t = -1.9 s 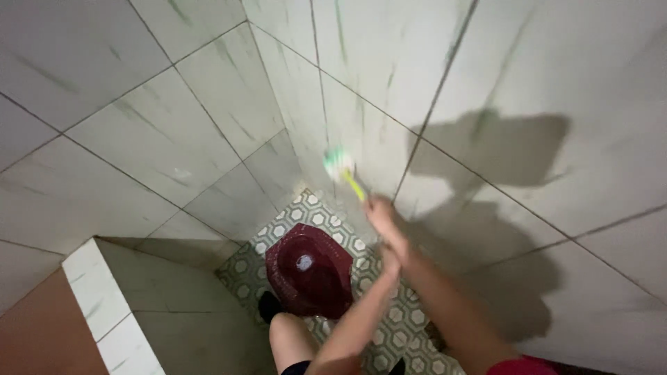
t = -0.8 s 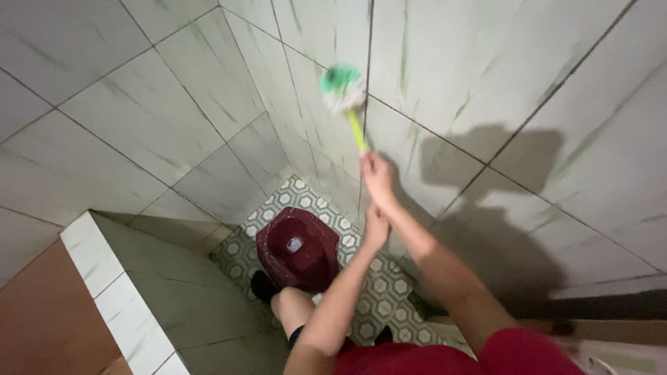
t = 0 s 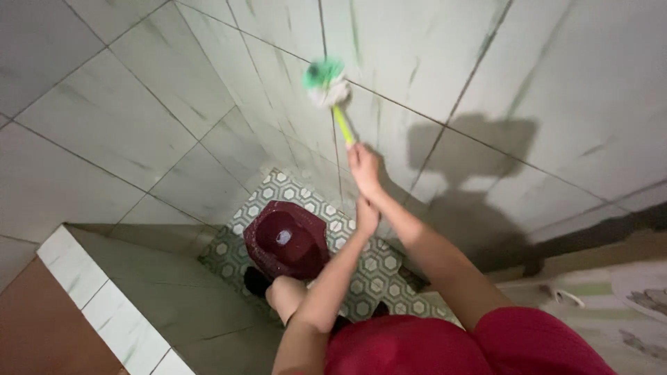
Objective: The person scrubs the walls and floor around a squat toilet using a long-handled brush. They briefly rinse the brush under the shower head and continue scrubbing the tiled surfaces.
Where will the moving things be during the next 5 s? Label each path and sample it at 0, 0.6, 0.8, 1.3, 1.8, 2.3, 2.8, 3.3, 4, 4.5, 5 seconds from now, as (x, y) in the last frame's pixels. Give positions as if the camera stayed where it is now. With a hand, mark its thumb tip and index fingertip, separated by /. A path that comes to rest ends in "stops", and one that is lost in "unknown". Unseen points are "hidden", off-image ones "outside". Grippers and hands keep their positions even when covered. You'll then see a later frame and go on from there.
green-handled toilet brush: (343, 124) (357, 160) (369, 161) (358, 171) (361, 163) (364, 192) (397, 158) (412, 184) (399, 192) (405, 200) (440, 217)
left hand: (378, 196)/(378, 195) (403, 227)/(407, 219) (391, 208)/(399, 200) (364, 176)/(377, 174) (366, 168)/(378, 170) (368, 193)/(382, 199) (407, 174)/(422, 183) (419, 193)/(433, 205) (389, 185)/(409, 191) (397, 196)/(414, 203) (450, 229)/(440, 215)
right hand: (350, 149)/(352, 159) (370, 178)/(376, 183) (384, 182)/(390, 184) (402, 203)/(408, 193) (407, 199)/(416, 196) (402, 221)/(411, 219) (432, 219)/(440, 214) (445, 240)/(459, 247) (458, 265)/(450, 234) (463, 275)/(455, 243) (496, 295)/(491, 259)

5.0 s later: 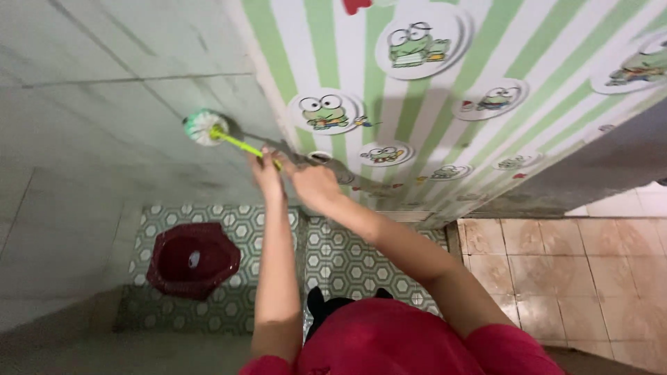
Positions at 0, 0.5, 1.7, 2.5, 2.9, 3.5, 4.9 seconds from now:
green-handled toilet brush: (238, 144) (257, 163) (250, 162) (270, 184) (240, 154) (197, 158) (162, 150)
left hand: (265, 150)/(256, 143) (276, 166)/(272, 161) (290, 193)/(263, 176) (280, 218)/(282, 212) (248, 221)/(253, 216) (230, 220)/(233, 216) (202, 189)/(210, 185)
right hand: (299, 178)/(282, 153) (297, 190)/(297, 189) (259, 175)/(264, 172) (276, 194)/(275, 196) (254, 166)/(263, 160) (214, 168)/(225, 164) (170, 152)/(181, 158)

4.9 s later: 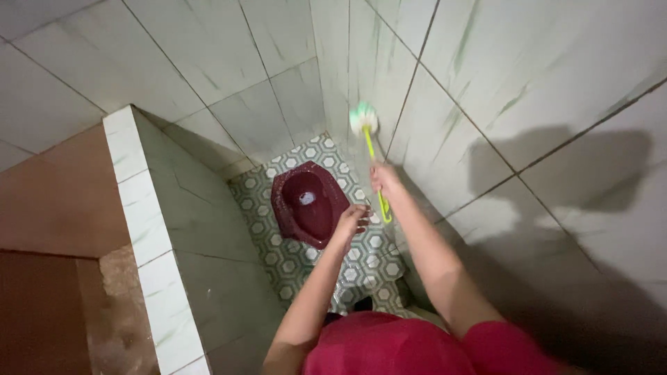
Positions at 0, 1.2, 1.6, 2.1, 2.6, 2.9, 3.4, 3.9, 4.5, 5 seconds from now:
green-handled toilet brush: (371, 152) (371, 159) (366, 155) (345, 121) (327, 122) (312, 106) (320, 114) (333, 81) (308, 112) (284, 100)
left hand: (362, 208)/(368, 209) (357, 219)/(363, 220) (360, 206)/(366, 199) (348, 168)/(347, 160) (319, 154)/(326, 161) (308, 157)/(307, 158) (317, 159)/(315, 162) (320, 140)/(320, 145) (308, 170)/(315, 174) (306, 166)/(311, 160)
right hand: (372, 158)/(374, 170) (373, 175)/(370, 175) (367, 169)/(367, 173) (346, 134)/(345, 138) (325, 135)/(322, 140) (310, 125)/(309, 133) (318, 128)/(318, 136) (327, 100)/(325, 109) (303, 129)/(301, 139) (292, 122)/(293, 135)

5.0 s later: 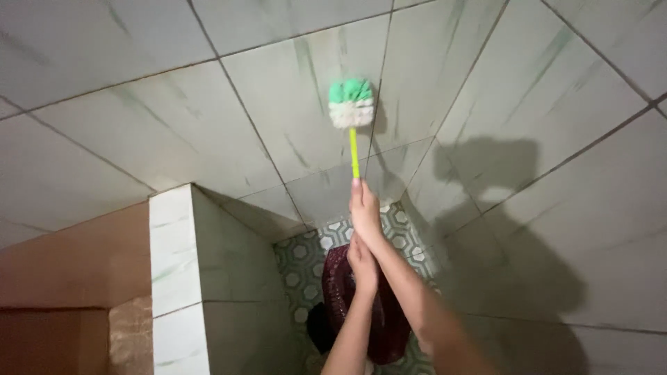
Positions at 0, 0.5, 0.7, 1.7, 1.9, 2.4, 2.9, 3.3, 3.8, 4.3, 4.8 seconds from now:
green-handled toilet brush: (354, 153) (335, 159) (318, 169) (377, 209) (379, 213) (392, 249) (426, 288) (420, 264) (403, 237) (405, 199) (399, 179)
left hand: (361, 241)/(366, 233) (366, 238)/(367, 227) (364, 235)/(364, 231) (372, 250)/(383, 266) (383, 259)/(390, 265) (401, 294)/(397, 301) (406, 329)/(405, 333) (414, 308)/(412, 314) (393, 262)/(391, 273) (390, 229)/(391, 233) (381, 196)/(381, 210)
right hand: (359, 184)/(353, 198) (341, 184)/(342, 191) (324, 189)/(329, 196) (368, 221)/(367, 224) (379, 236)/(374, 232) (392, 277)/(386, 271) (422, 293)/(421, 301) (419, 272)/(416, 275) (397, 238)/(394, 243) (394, 206)/(387, 212) (393, 182)/(388, 186)

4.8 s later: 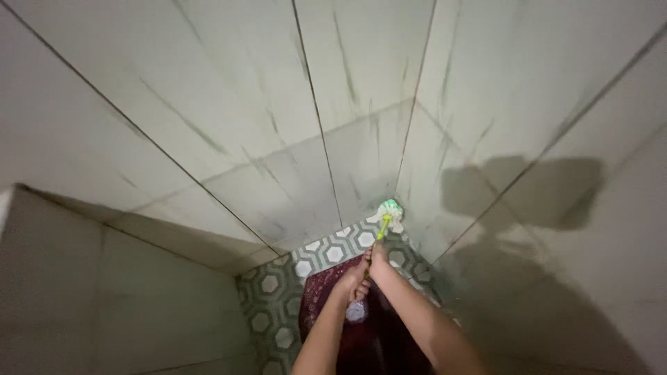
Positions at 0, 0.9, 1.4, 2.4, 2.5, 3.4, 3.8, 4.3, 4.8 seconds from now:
green-handled toilet brush: (384, 229) (400, 188) (391, 211) (401, 237) (410, 222) (406, 195) (393, 214) (366, 232) (336, 241)
left hand: (365, 256)/(368, 274) (357, 243)/(359, 250) (358, 251)/(357, 263) (393, 274)/(397, 301) (397, 273)/(399, 299) (392, 250)/(396, 277) (371, 261)/(377, 285) (348, 276)/(350, 291) (316, 268)/(318, 276)
right hand: (377, 234)/(372, 240) (382, 213)/(369, 223) (382, 224)/(369, 232) (399, 249)/(395, 259) (407, 247)/(402, 258) (404, 222)/(398, 234) (387, 231)/(381, 245) (360, 244)/(351, 258) (324, 250)/(320, 252)

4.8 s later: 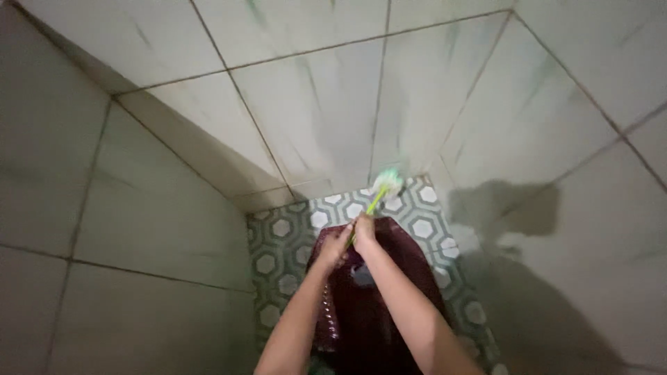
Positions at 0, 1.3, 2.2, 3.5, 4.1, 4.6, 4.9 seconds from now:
green-handled toilet brush: (375, 201) (309, 322) outside outside outside outside outside
left hand: (349, 227)/(349, 236) (300, 324)/(302, 338) outside outside outside outside outside
right hand: (360, 209)/(355, 210) (290, 332)/(287, 334) outside unknown

